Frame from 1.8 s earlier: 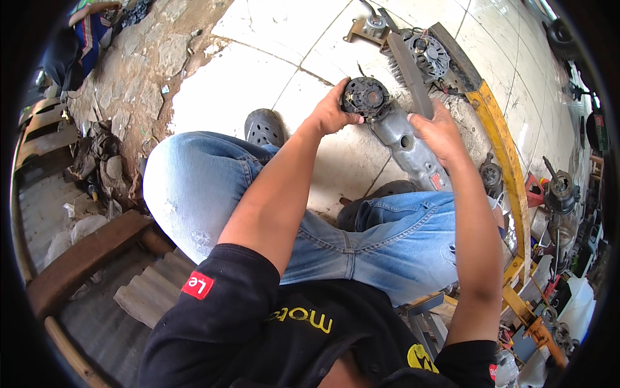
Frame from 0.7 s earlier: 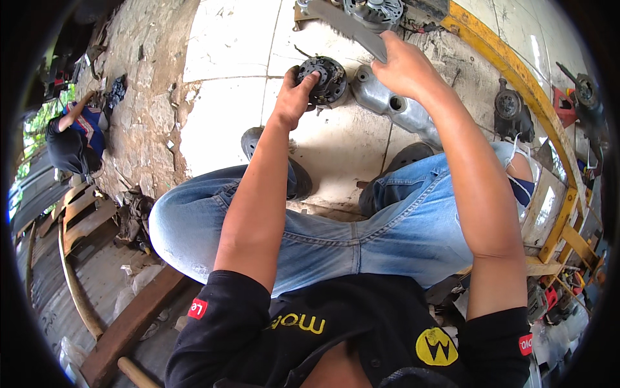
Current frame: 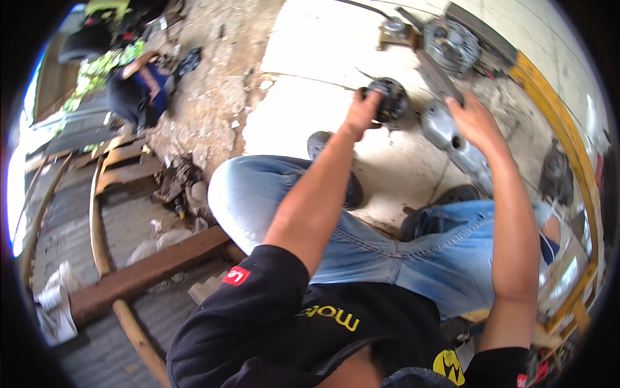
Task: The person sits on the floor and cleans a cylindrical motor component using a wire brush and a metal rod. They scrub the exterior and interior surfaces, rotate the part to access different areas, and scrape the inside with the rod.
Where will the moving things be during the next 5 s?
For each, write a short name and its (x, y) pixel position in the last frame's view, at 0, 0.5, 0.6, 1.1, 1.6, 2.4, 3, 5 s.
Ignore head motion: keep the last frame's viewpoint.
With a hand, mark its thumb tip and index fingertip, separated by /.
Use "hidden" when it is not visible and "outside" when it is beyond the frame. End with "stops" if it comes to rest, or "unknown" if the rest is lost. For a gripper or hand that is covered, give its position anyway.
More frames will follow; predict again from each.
cylindrical motor component: (388, 101) (401, 103) (403, 103) (411, 103) (400, 103) (388, 105) (391, 102) (402, 118)
wooden-handled wire brush: (442, 81) (452, 96) (457, 98) (462, 117) (447, 125) (417, 120) (415, 135) (432, 136)
left hand: (376, 91)/(364, 91) (399, 97)/(374, 85) (400, 96)/(377, 84) (413, 98)/(391, 83) (395, 90)/(385, 84) (394, 91)/(365, 85) (400, 90)/(368, 80) (374, 96)/(383, 98)
right hand: (449, 96)/(464, 94) (461, 112)/(468, 108) (466, 117)/(472, 112) (468, 128)/(475, 123) (448, 131)/(447, 137) (408, 128)/(418, 128) (405, 142)/(417, 141) (425, 140)/(429, 143)

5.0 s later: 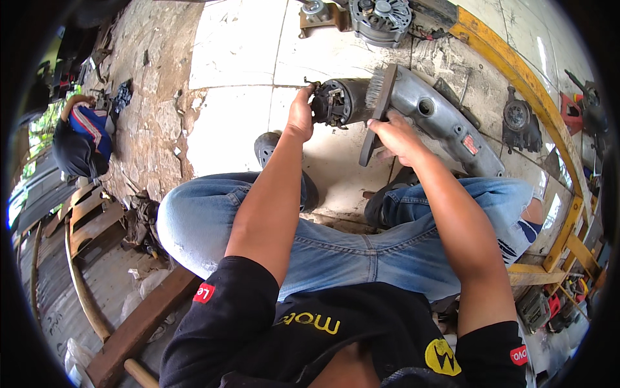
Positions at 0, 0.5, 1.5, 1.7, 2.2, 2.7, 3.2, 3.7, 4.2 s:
cylindrical motor component: (343, 102) (351, 100) (335, 105) (328, 112) (335, 116) (351, 80) (367, 76) (373, 74) (367, 75)
wooden-handled wire brush: (379, 114) (417, 102) (461, 78) stops
left hand: (309, 86)/(319, 84) (341, 95)/(318, 89) (304, 106)/(308, 105) (292, 107)/(305, 112) (289, 108)/(310, 111) (268, 112)/(274, 109) (344, 85)/(333, 80) (349, 77)/(341, 71) (344, 79)/(337, 73)
right hand: (371, 121)/(377, 122) (407, 107)/(413, 110) (387, 97)/(386, 105) (375, 91)/(374, 106) (365, 87)/(370, 95) (347, 79)/(356, 75) (372, 73)/(376, 58) (464, 76)/(465, 69) (492, 111)/(493, 110)

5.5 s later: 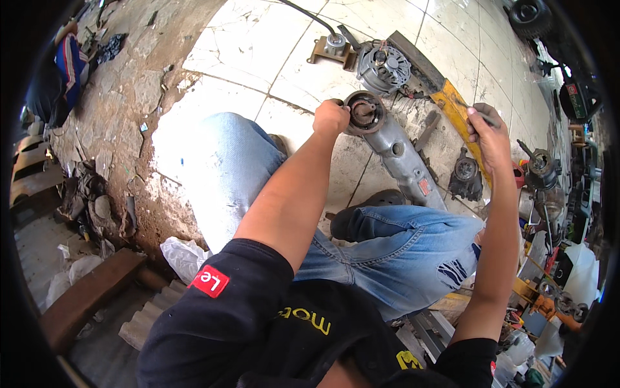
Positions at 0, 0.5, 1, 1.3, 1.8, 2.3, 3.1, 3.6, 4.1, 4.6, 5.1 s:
thin metal rod: (479, 114) (396, 91) (413, 93) (422, 101) (403, 100) (401, 139) (411, 121) (433, 131) (407, 125) (415, 122) (426, 121)
left hand: (347, 108)/(338, 103) (350, 116)/(339, 118) (351, 121)/(342, 120) (348, 120)/(338, 116) (346, 120)/(337, 113) (346, 119)/(340, 113) (345, 120)/(335, 108) (342, 120)/(328, 106) stops
right hand: (473, 108)/(470, 107) (390, 86)/(388, 87) (405, 89)/(403, 89) (419, 98)/(418, 97) (401, 98)/(399, 99) (398, 136)/(395, 136) (402, 119)/(400, 119) (424, 125)/(422, 127) (404, 122)/(402, 124) (410, 120)/(406, 120) (416, 120)/(413, 119)

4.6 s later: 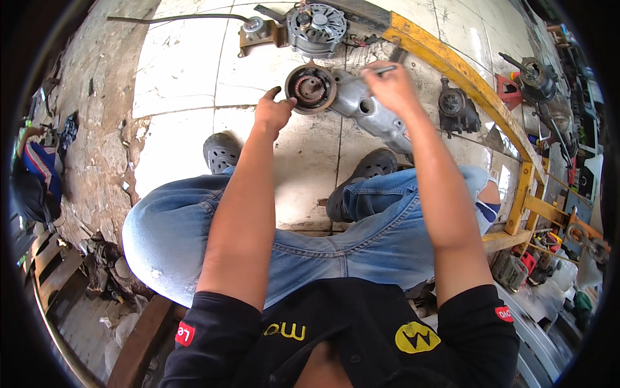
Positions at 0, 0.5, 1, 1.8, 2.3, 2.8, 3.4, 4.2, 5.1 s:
thin metal rod: (370, 74) (382, 68) (359, 79) (341, 94) (343, 83) (348, 84) (372, 61) (355, 71) (361, 98)
right hand: (362, 74)/(360, 75) (370, 71)/(368, 71) (353, 80)/(351, 79) (338, 91)/(338, 91) (342, 86)/(341, 84) (346, 81)/(346, 80) (364, 61)/(360, 56) (353, 74)/(348, 69) (355, 96)/(352, 91)

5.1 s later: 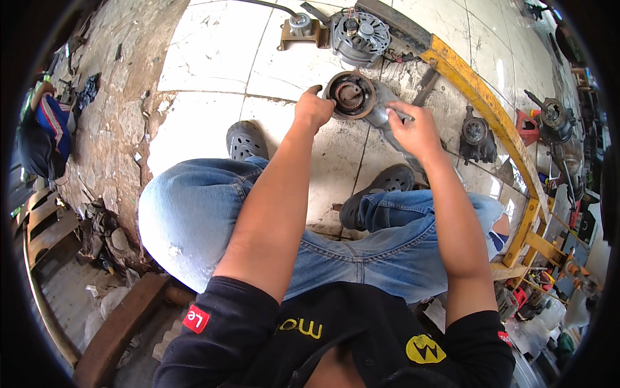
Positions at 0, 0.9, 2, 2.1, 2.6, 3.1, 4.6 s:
cylindrical motor component: (351, 95) (347, 104) (351, 106) (348, 104) (340, 113) stops
thin metal rod: (397, 113) (404, 113) (376, 118) (372, 113) (360, 115) (363, 110) (385, 117)
left hand: (332, 102)/(315, 88) (349, 118)/(315, 97) (329, 96)/(321, 102) (326, 97)/(318, 103) (325, 101)/(312, 108) (321, 110)/(303, 105) (327, 110)/(317, 101)
right hand: (392, 109)/(389, 104) (397, 112)/(396, 108) (367, 116)/(379, 117) (361, 112)/(375, 115) (352, 117)/(358, 127) (356, 110)/(363, 114) (384, 108)/(382, 110)

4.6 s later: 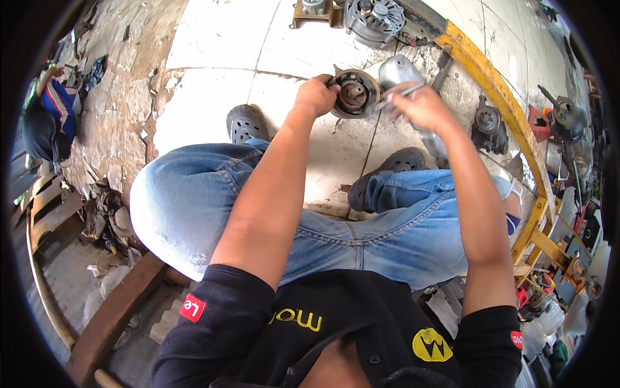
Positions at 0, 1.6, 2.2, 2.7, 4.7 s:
thin metal rod: (398, 96) (408, 86) (368, 129) (409, 80) (383, 71)
right hand: (398, 87)/(396, 90) (399, 86)/(393, 78) (368, 120)/(361, 108) (403, 71)/(398, 74) (377, 70)/(376, 69)

